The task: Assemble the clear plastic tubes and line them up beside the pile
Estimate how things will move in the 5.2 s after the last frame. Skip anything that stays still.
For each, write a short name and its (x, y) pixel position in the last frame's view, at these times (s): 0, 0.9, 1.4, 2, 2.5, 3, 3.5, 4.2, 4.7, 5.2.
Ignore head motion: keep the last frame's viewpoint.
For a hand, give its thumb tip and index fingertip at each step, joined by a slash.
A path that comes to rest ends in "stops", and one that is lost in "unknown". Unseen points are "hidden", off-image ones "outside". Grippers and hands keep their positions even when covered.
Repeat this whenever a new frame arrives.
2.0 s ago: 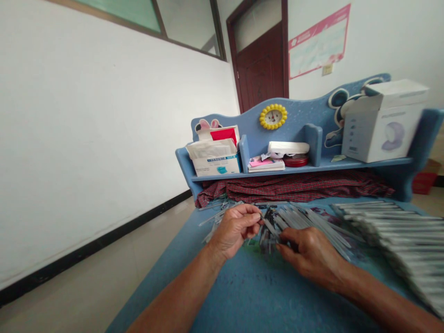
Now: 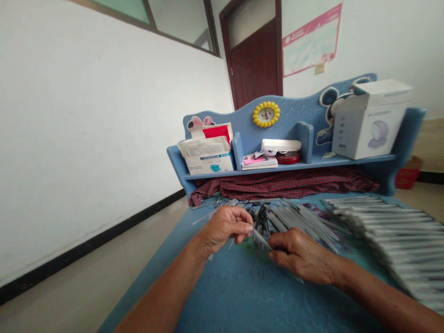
left hand: (254, 229)/(252, 226) (254, 224)/(253, 224) (254, 225)/(254, 224) (256, 217)/(254, 226) (255, 218)/(254, 224) (256, 217)/(251, 226) (256, 219)/(250, 229) (256, 223)/(254, 225) stops
right hand: (273, 257)/(287, 263) (271, 256)/(284, 265) (269, 252)/(283, 265) (269, 246)/(283, 262) (268, 247)/(284, 264) (269, 249)/(283, 264) stops

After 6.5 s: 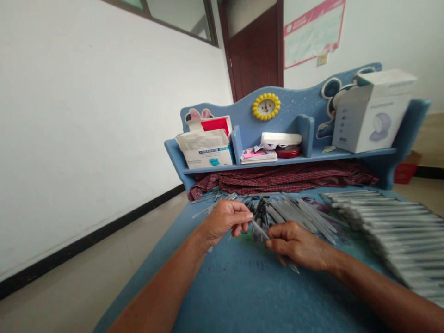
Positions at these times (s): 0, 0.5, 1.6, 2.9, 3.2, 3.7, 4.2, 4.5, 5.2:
translucent grey pen barrel: (275, 246) (275, 247) (275, 245) (275, 248) (275, 249) (275, 238) (287, 206) (283, 211) (288, 210)
clear plastic pen cap: hidden hidden hidden hidden hidden (242, 219) (260, 230) (262, 229) (265, 222)
left hand: (254, 217)/(250, 223) (254, 216)/(248, 224) (250, 206)/(247, 218) (219, 216)/(225, 216) (219, 222)/(225, 223) (246, 219)/(245, 220) (265, 235)/(261, 229) (267, 237)/(264, 229) (265, 223)/(262, 224)
right hand: (267, 245)/(280, 257) (267, 245)/(280, 256) (269, 245)/(279, 255) (267, 248)/(279, 256) (268, 248)/(279, 257) (266, 232)/(276, 244) (283, 209)/(283, 207) (279, 214)/(278, 212) (281, 212)/(281, 211)

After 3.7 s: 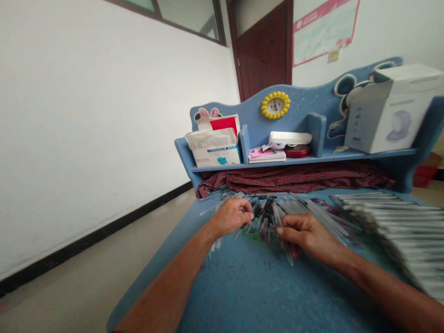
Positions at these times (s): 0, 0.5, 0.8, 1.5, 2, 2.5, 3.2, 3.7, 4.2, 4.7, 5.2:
translucent grey pen barrel: (284, 237) (297, 206) (293, 211) (298, 210) (299, 211) (297, 208) (302, 208) outside outside outside outside
clear plastic pen cap: (250, 217) (268, 229) (270, 228) (274, 221) (274, 220) (275, 215) (274, 213) hidden hidden hidden hidden
left hand: (254, 217)/(252, 218) (274, 234)/(269, 228) (276, 236)/(272, 228) (273, 222)/(270, 223) (273, 223)/(269, 224) (271, 218)/(268, 220) (273, 213)/(269, 220) (283, 225)/(277, 232) (286, 233)/(279, 238) (284, 232)/(278, 238) (275, 223)/(271, 229)
right hand: (275, 231)/(285, 244) (293, 208)/(292, 206) (289, 213)/(287, 211) (291, 212)/(290, 210) (288, 212)/(289, 212) (286, 209)/(284, 214) (291, 217)/(288, 216) outside outside outside outside

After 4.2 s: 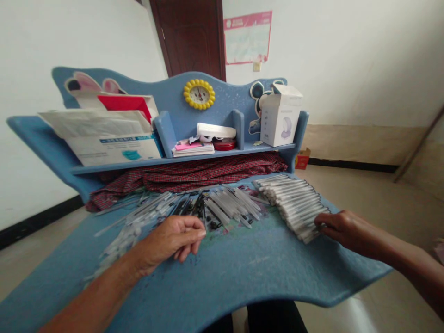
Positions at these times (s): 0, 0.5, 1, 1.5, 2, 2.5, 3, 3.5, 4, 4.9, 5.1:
translucent grey pen barrel: (320, 228) (318, 231) (316, 234) (318, 230) (316, 229) (316, 227) (308, 236) (308, 236) hidden hidden hidden
left hand: (208, 233)/(203, 240) (206, 232)/(201, 241) (196, 227)/(193, 234) (199, 226)/(193, 236) (199, 228)/(193, 239) (201, 230)/(195, 241) (200, 228)/(193, 239) (189, 228)/(185, 236) (177, 225)/(176, 233) (188, 233)/(185, 240) (185, 235)/(185, 241)
right hand: (322, 228)/(323, 234) (323, 231)/(317, 232) (324, 230)/(316, 229) (328, 228)/(317, 227) (327, 226)/(320, 228) (329, 224)/(321, 223) (302, 219)/(299, 221) (217, 227)/(219, 230) (219, 220)/(225, 221) (224, 221)/(226, 221) (220, 218)/(224, 222)

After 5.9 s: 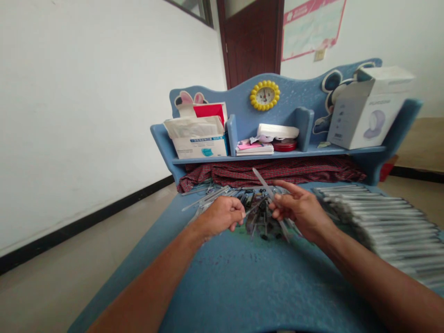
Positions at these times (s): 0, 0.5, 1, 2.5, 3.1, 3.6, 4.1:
translucent grey pen barrel: (266, 187) (293, 170) (296, 168) (295, 169) (282, 184) (277, 196) (276, 197)
thin pen ink refill: (251, 209) (267, 203) (270, 206) (270, 205) (267, 205) (272, 200) hidden
left hand: (243, 218)/(245, 219) (252, 221)/(250, 222) (256, 224)/(253, 224) (258, 219)/(258, 221) (260, 213)/(259, 217) (264, 209)/(259, 212) (263, 217)/(262, 210)
right hand: (274, 197)/(273, 183) (293, 181)/(293, 172) (294, 179)/(296, 172) (293, 182)/(295, 174) (274, 199)/(274, 197) (268, 205)/(269, 210) (268, 207)/(269, 213)

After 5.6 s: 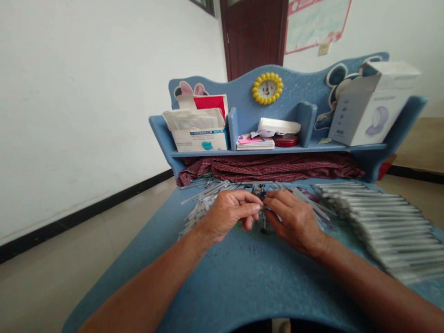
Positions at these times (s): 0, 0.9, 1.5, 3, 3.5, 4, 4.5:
clear plastic pen cap: hidden hidden hidden hidden (234, 207) (250, 207) (252, 204)
left hand: (261, 209)/(262, 207) (241, 200)/(239, 202) (234, 213)/(233, 215) (208, 218)/(211, 219) (234, 208)/(234, 212) (247, 210)/(248, 209) (249, 207)/(250, 206)

